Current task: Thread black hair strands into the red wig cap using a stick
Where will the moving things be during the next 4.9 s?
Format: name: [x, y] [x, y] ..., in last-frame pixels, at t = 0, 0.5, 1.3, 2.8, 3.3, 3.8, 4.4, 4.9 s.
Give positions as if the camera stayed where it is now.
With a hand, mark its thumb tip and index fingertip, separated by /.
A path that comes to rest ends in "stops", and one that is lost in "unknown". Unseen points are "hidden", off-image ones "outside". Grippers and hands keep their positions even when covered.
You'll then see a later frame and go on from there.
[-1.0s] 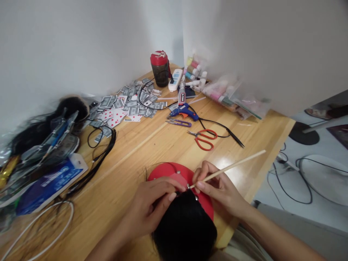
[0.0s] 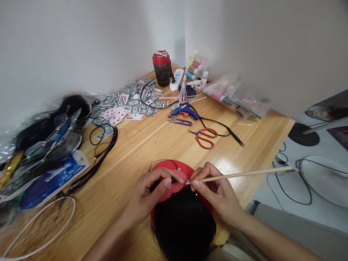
long wooden hook stick: [240, 174] [241, 176] [232, 167] [229, 162] [232, 162] [238, 159] [264, 169] outside
thin bundle of black hair strands: [156, 184] [158, 184] [159, 184] [144, 191] [101, 202] [68, 184] hidden hidden
left hand: [172, 179]/[179, 185] [172, 178]/[180, 185] [172, 178]/[180, 185] [159, 186]/[165, 191] [112, 196]/[122, 197] [95, 175]/[102, 170] [162, 208]/[170, 213] unknown
right hand: [192, 180]/[196, 184] [193, 179]/[199, 183] [193, 178]/[200, 182] [194, 169]/[203, 180] [194, 167]/[203, 179] [199, 162]/[207, 172] [201, 162]/[207, 171] [326, 119]/[342, 129]

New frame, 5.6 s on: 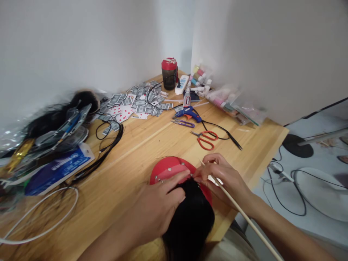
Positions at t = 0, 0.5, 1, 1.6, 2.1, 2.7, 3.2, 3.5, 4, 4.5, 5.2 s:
long wooden hook stick: [242, 212] [288, 207] [232, 236] [268, 182] [257, 192] [254, 191] [254, 191] [255, 185] [249, 168] [244, 164] [239, 161]
left hand: [173, 199]/[183, 201] [167, 220]/[184, 221] [172, 211]/[183, 213] [186, 200]/[189, 202] [183, 201]/[190, 202] [182, 202]/[189, 202] [182, 203]/[190, 203] [182, 203]/[190, 203] [181, 193]/[192, 197] [187, 177]/[185, 188] [185, 175]/[183, 184]
right hand: [199, 176]/[201, 187] [228, 191]/[236, 191] [205, 226]/[200, 230] [210, 169]/[201, 166] [199, 180]/[205, 183] [197, 177]/[203, 183] [196, 176]/[202, 183] [197, 175]/[202, 182] [196, 168]/[204, 177] [197, 167]/[206, 176] [199, 165]/[205, 173]

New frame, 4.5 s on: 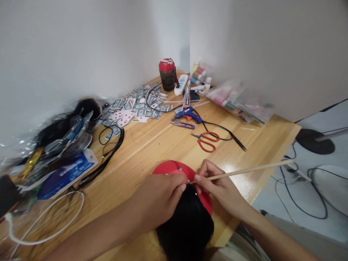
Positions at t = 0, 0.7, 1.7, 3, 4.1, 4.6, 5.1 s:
long wooden hook stick: [242, 171] [237, 167] [224, 161] [219, 165] [234, 174] [234, 174] [225, 166]
thin bundle of black hair strands: hidden hidden hidden [158, 189] [156, 181] stops
left hand: [183, 184]/[182, 195] [182, 181]/[180, 190] [177, 196]/[182, 207] [175, 186]/[183, 193] [169, 176]/[178, 180] [168, 175]/[177, 180] [170, 176]/[180, 181]
right hand: [193, 174]/[203, 183] [194, 172]/[201, 180] [194, 168]/[201, 174] [195, 171]/[202, 177] [195, 176]/[200, 184] [194, 177]/[200, 184] [194, 172]/[201, 181]

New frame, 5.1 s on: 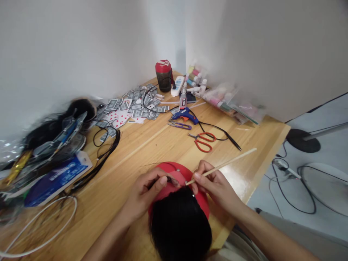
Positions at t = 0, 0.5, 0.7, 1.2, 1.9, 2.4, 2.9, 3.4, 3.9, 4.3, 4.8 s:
long wooden hook stick: [221, 165] [219, 163] [221, 162] [222, 162] [283, 179] [254, 225] [263, 222] [283, 201] [254, 193] [258, 196] [260, 196]
thin bundle of black hair strands: [154, 183] [156, 186] [156, 187] [133, 182] [127, 169] [147, 181] [160, 187] hidden hidden hidden hidden
left hand: [167, 177]/[177, 182] [172, 181]/[182, 186] [172, 182]/[182, 186] [148, 177]/[156, 180] [136, 163]/[140, 170] [159, 174]/[166, 173] [165, 183]/[174, 177] [178, 203]/[184, 207] stops
right hand: [192, 172]/[199, 181] [190, 169]/[201, 182] [191, 168]/[201, 180] [193, 165]/[204, 176] [227, 151]/[221, 152] [185, 191]/[185, 180] [185, 198]/[188, 199] [213, 182]/[208, 181] [194, 185]/[198, 186] [193, 186]/[198, 190] [193, 185]/[198, 190]

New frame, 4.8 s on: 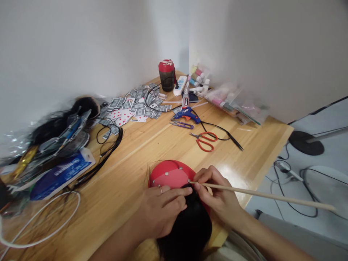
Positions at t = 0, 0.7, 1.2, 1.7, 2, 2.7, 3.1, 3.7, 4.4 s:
long wooden hook stick: [262, 194] [262, 193] [262, 192] [257, 185] [262, 193] [251, 221] [231, 226] [217, 181] [224, 185]
red wig cap form with black hair: [181, 205] [181, 205] [181, 205] [181, 205] [181, 205] [179, 204] [179, 204] [179, 197] [180, 199]
left hand: [181, 199]/[186, 204] [182, 198]/[187, 203] [181, 199]/[186, 203] [183, 201]/[186, 204] [184, 206]/[186, 209] [174, 219]/[177, 222] [179, 208]/[182, 209] [192, 224]/[184, 215] [196, 227]/[185, 219]
right hand: [195, 182]/[200, 187] [195, 181]/[201, 187] [195, 181]/[200, 187] [195, 179]/[201, 186] [195, 180]/[200, 186] [194, 188]/[183, 188] [206, 204]/[192, 206] [195, 167]/[191, 166] [196, 168]/[191, 167]

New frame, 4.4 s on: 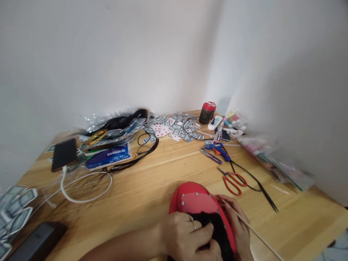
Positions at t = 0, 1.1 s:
long wooden hook stick: [257, 234] [215, 256]
red wig cap form with black hair: [204, 225] [191, 230]
left hand: [226, 256]/[212, 244] [176, 204]/[182, 204]
right hand: [225, 201]/[218, 199] [198, 235]/[186, 222]

